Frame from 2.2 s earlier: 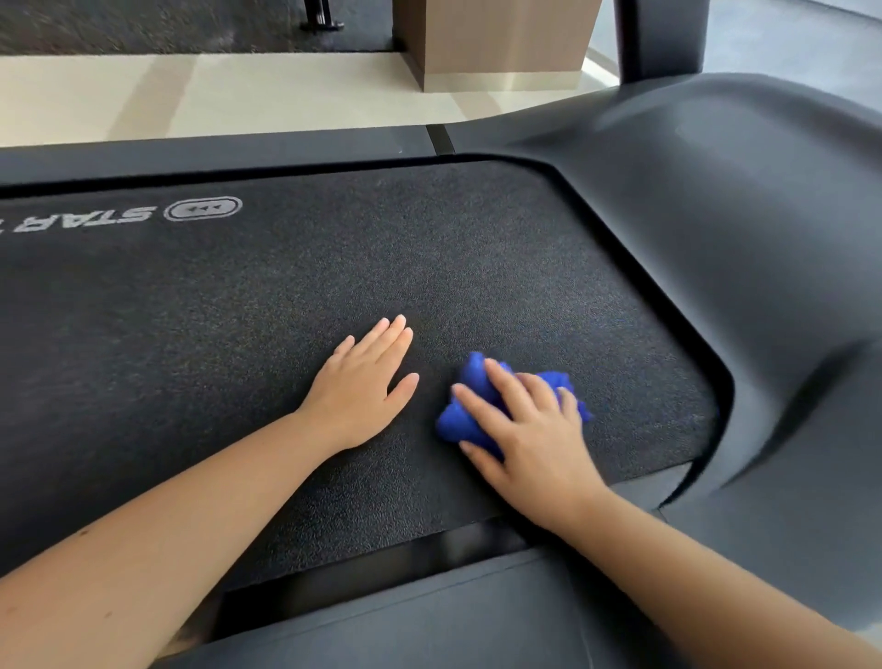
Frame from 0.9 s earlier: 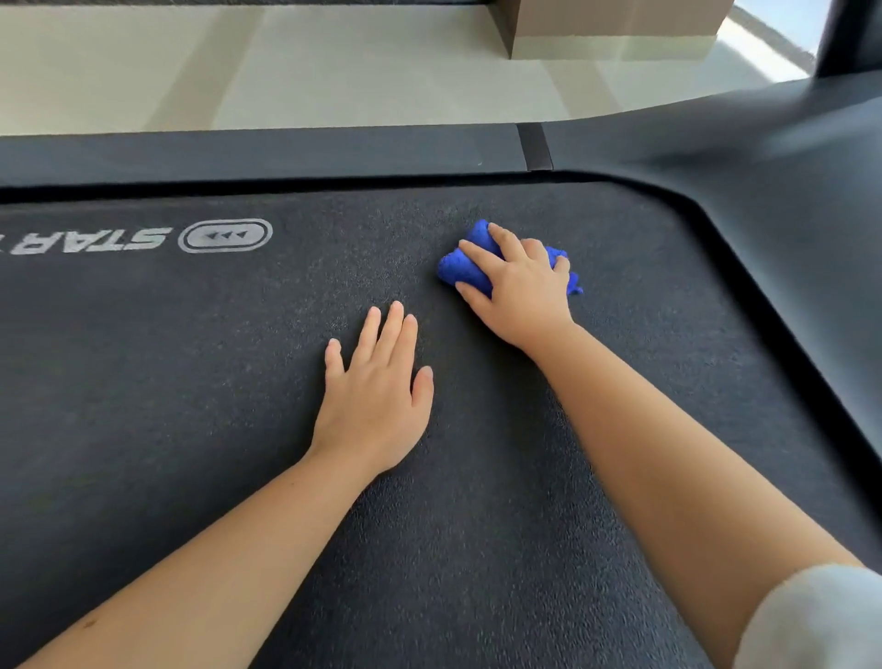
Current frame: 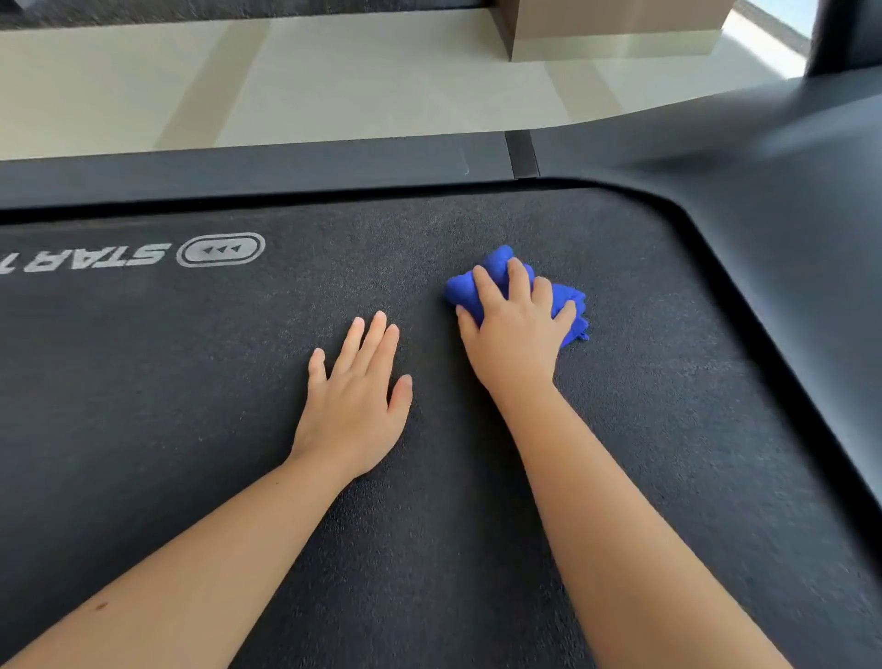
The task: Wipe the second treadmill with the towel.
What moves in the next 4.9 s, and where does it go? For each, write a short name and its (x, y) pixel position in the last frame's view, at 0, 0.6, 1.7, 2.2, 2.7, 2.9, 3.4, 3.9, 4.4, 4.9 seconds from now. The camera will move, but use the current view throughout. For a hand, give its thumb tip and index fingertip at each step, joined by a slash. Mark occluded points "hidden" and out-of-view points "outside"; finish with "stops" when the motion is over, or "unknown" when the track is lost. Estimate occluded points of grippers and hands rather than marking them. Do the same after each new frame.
blue towel: (510, 292) (608, 334) (555, 416) (699, 516) (706, 571) (746, 599) (705, 608) (488, 631) (447, 579) (448, 581)
left hand: (403, 369)/(390, 316) (402, 368)/(390, 315) (400, 367)/(388, 317) (403, 444)/(382, 383) (409, 502)/(388, 428) (410, 499)/(388, 427) (408, 504)/(387, 429) (383, 539)/(381, 459) (307, 653)/(313, 531) (315, 629)/(297, 524)
right hand: (469, 313)/(487, 284) (545, 342)/(574, 311) (519, 445)/(524, 395) (628, 515)/(656, 462) (636, 593)/(657, 522) (658, 593)/(694, 534) (636, 629)/(656, 557) outside/(442, 586) (395, 630)/(404, 542) (396, 633)/(401, 549)

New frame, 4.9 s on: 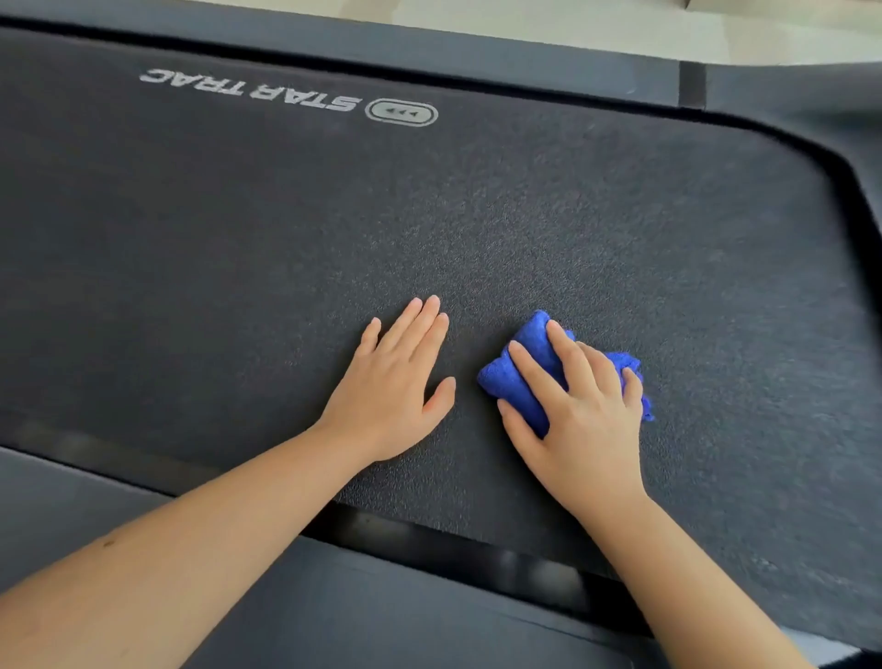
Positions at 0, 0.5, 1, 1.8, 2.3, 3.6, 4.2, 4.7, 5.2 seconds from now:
blue towel: (555, 375) (544, 364) (495, 267) (507, 216) (572, 268) (675, 167) (707, 244) (690, 291) (624, 361)
left hand: (451, 376)/(440, 317) (438, 331)/(421, 285) (424, 303)/(409, 249) (423, 313)/(405, 274) (426, 306)/(406, 263) (538, 268)/(523, 214) (531, 276)/(521, 222) (529, 276)/(518, 227) (472, 394)/(467, 333)
right hand: (510, 394)/(519, 351) (495, 392)/(500, 348) (457, 300)/(452, 264) (470, 243)/(471, 217) (529, 289)/(531, 257) (629, 171)/(650, 139) (663, 253)/(682, 220) (630, 300)/(657, 256) (566, 385)/(581, 340)

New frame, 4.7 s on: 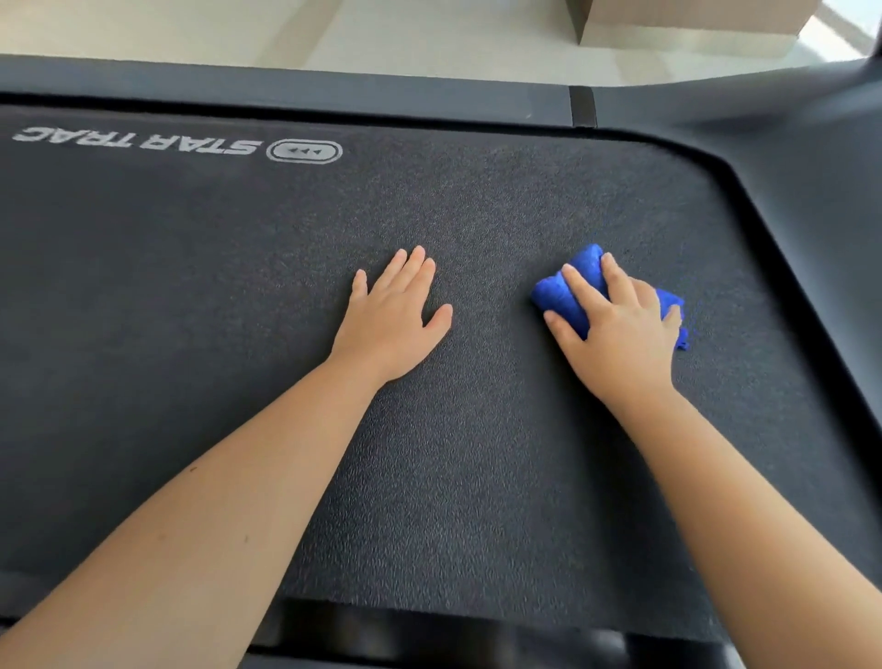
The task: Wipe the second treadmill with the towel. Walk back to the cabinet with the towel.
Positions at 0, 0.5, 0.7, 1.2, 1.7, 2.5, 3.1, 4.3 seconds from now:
blue towel: (604, 298) (546, 378) (522, 411) (509, 418) (461, 454) outside hidden hidden
left hand: (444, 301)/(429, 253) (389, 437)/(379, 370) (390, 476)/(380, 387) (388, 487)/(374, 413) (317, 542)/(322, 453) outside unknown
right hand: (549, 313)/(568, 267) (491, 412)/(502, 361) (466, 447)/(473, 390) (479, 467)/(482, 415) (446, 484)/(441, 443) outside unknown

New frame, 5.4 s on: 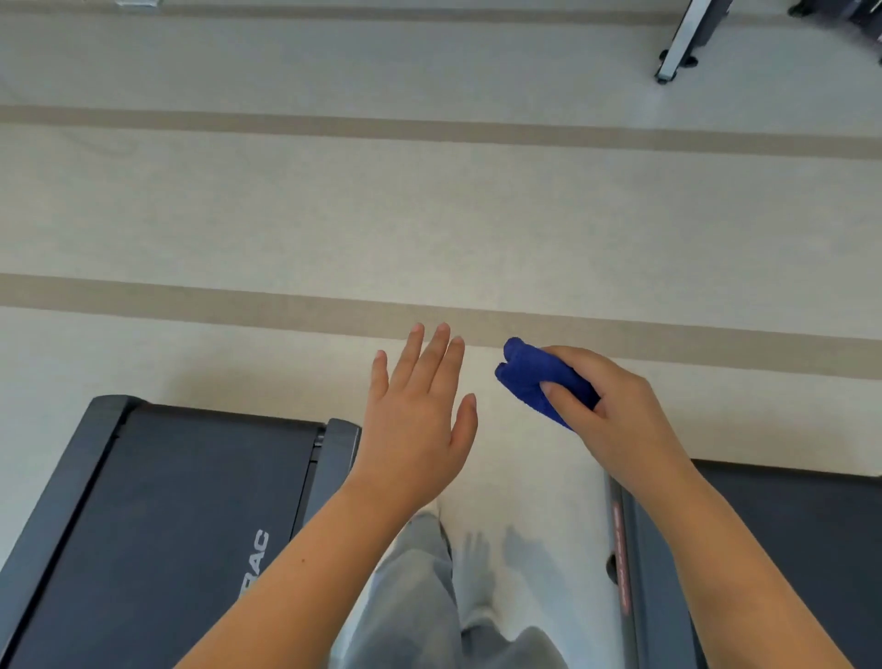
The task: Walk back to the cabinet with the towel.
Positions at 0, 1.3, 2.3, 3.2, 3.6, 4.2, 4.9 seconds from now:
blue towel: (543, 382) outside outside outside outside outside outside
left hand: (465, 394)/(450, 350) outside outside outside outside outside outside
right hand: (550, 384)/(525, 358) outside outside outside outside outside outside

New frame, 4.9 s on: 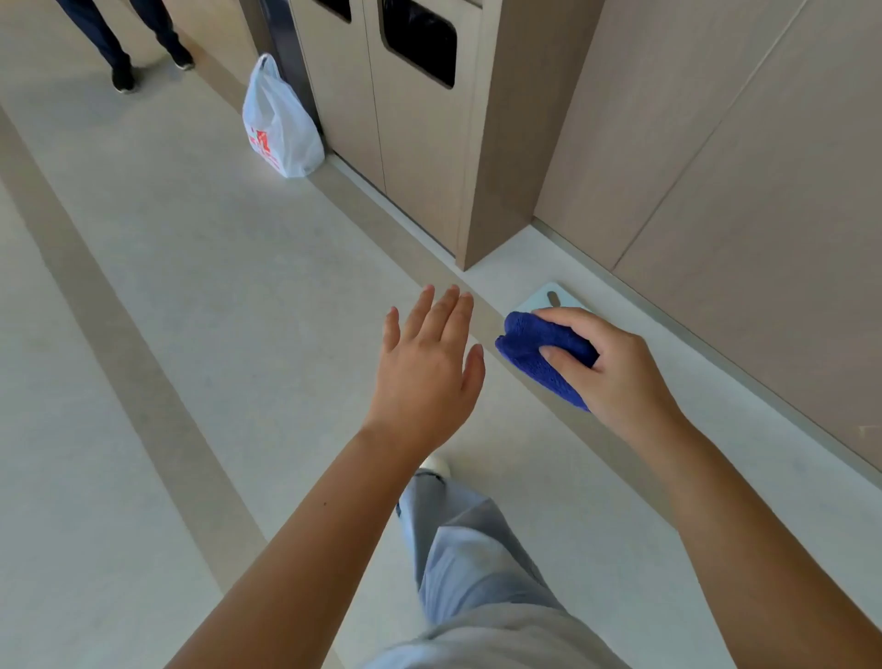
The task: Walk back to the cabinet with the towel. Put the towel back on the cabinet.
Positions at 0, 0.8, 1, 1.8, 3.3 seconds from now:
blue towel: (544, 356) (365, 36) outside outside outside
left hand: (477, 339)/(462, 289) (322, 31)/(325, 25) outside outside outside
right hand: (548, 349)/(529, 315) (369, 32)/(359, 13) outside outside outside

